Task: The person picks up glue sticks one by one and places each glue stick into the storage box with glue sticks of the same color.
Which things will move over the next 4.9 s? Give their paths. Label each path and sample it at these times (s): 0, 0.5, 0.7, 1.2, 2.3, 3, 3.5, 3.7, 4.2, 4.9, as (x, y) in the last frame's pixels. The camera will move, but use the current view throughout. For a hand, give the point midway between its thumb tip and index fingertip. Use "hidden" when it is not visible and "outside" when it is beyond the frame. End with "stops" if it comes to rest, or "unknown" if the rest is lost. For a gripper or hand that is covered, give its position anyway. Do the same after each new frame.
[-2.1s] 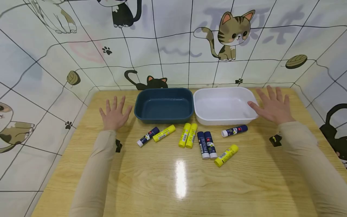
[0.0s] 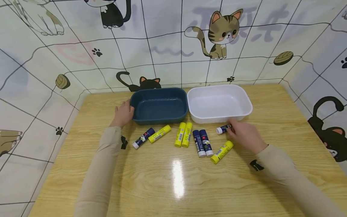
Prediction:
dark blue glue stick with white base: (227, 128) (225, 128) (225, 129) (224, 130) (221, 100) (229, 93) (232, 100) (232, 103) (231, 106) (230, 106)
right hand: (231, 128) (230, 128) (229, 129) (227, 131) (224, 103) (229, 94) (232, 99) (233, 101) (232, 102) (230, 105)

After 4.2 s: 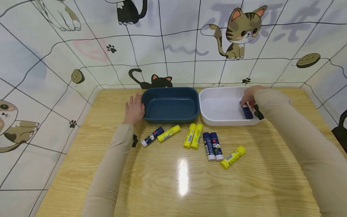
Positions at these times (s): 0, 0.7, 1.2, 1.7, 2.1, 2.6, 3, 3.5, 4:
dark blue glue stick with white base: (216, 146) (216, 146) (216, 146) (216, 146) (216, 146) (216, 147) (217, 145) (223, 135) (228, 128)
right hand: (248, 105) (245, 109) (239, 116) (228, 134) (221, 140) (218, 146) (218, 144) (224, 136) (232, 129)

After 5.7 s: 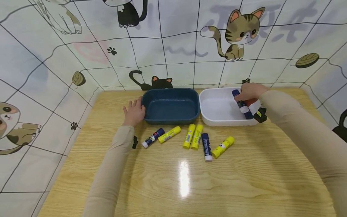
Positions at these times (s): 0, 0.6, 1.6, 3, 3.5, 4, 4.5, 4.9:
right hand: (241, 101) (240, 103) (241, 101) (216, 138) (211, 145) (209, 145) (209, 143) (212, 138)

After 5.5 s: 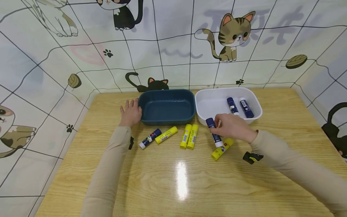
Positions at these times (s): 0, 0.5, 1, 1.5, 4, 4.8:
dark blue glue stick with white base: (214, 133) (220, 123) (223, 116) (226, 109) stops
right hand: (216, 130) (222, 121) (225, 114) (228, 107) (232, 104) (233, 106)

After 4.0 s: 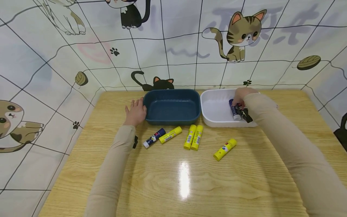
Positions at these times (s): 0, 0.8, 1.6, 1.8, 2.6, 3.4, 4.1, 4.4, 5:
yellow glue stick: (226, 149) (226, 149) (226, 149) (226, 149) (226, 151) (228, 152) (221, 144) (217, 136) (206, 121)
right hand: (239, 105) (240, 108) (230, 132) (230, 139) (233, 149) (226, 150) (219, 142) (216, 134) (205, 119)

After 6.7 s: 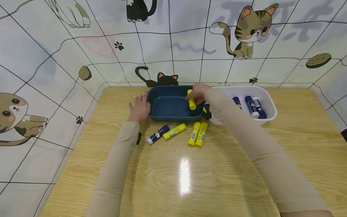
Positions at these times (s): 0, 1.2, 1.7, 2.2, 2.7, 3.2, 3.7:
yellow glue stick: (191, 99) (189, 107) stops
right hand: (192, 99) (191, 105) (193, 116) (196, 125) (205, 135) stops

